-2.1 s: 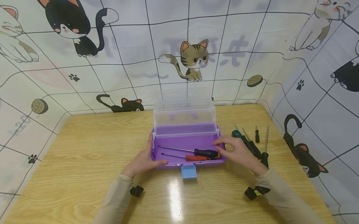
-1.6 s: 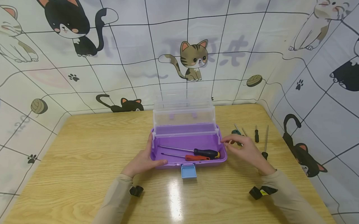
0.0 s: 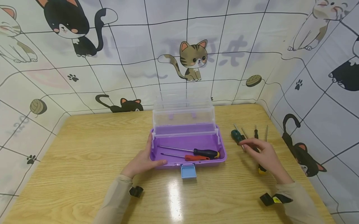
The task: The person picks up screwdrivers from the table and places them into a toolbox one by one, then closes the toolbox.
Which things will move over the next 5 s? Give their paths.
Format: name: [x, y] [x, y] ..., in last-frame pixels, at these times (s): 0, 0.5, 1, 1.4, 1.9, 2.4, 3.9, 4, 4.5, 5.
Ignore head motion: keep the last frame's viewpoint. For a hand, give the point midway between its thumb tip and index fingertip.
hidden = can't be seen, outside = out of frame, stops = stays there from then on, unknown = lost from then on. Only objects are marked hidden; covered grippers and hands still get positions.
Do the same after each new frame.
long black and yellow screwdriver: [266, 139] [266, 139] [266, 139] [266, 139] [266, 139] [266, 151] [270, 147] stops
right hand: [245, 145] [251, 145] [256, 147] [261, 148] [264, 149] [262, 154] [274, 154] [274, 154] [278, 154] [282, 151]

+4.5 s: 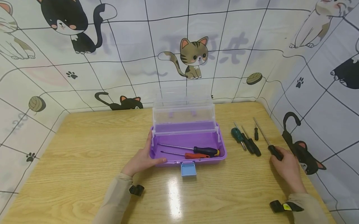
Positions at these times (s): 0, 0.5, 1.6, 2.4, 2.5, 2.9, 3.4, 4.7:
long black and yellow screwdriver: [269, 144] [272, 143] [268, 137] [266, 134] [265, 133] [264, 132] [261, 133] [251, 132]
right hand: [278, 152] [282, 149] [278, 142] [275, 139] [274, 139] [272, 139] [269, 138] [259, 138]

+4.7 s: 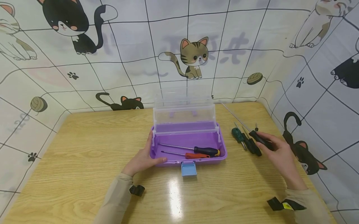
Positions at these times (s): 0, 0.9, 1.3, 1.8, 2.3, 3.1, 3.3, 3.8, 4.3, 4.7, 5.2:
long black and yellow screwdriver: [250, 131] [239, 134] [234, 135] [230, 136] [225, 137] [215, 139] [213, 139] [206, 140] [201, 140] stops
right hand: [259, 138] [248, 140] [244, 140] [240, 140] [236, 141] [225, 141] [223, 141] [216, 142] [211, 142] stops

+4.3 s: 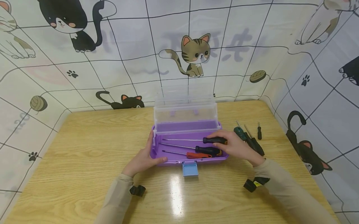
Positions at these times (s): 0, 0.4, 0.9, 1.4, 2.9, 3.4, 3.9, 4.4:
long black and yellow screwdriver: [203, 140] [201, 139] [201, 141] [197, 150] stops
right hand: [213, 142] [211, 141] [210, 141] [215, 139] [231, 137] [236, 136] [243, 134] [247, 132]

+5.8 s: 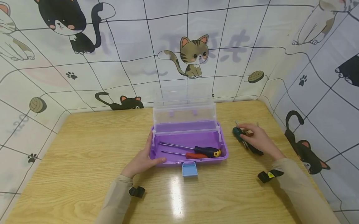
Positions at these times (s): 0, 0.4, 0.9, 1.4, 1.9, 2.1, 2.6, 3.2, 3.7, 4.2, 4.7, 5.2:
stubby green screwdriver: [239, 135] [237, 136] [235, 137] [234, 139] [235, 142] [236, 142] [236, 143] [240, 137] [244, 130] [243, 128] [242, 125] [243, 122]
right hand: [241, 131] [240, 132] [239, 132] [236, 136] [237, 141] [238, 141] [238, 142] [243, 136] [248, 130] [248, 127] [246, 124] [246, 121]

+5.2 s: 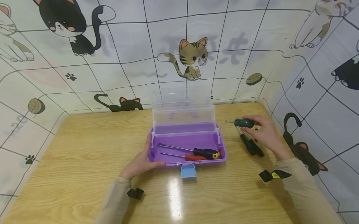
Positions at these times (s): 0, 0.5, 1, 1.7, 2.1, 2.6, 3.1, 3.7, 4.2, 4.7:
stubby green screwdriver: [241, 123] [239, 118] [235, 116] [227, 113] [221, 110] [212, 111] [203, 108] [199, 101] stops
right hand: [245, 122] [243, 118] [239, 116] [231, 113] [224, 110] [215, 111] [207, 109] [202, 101] stops

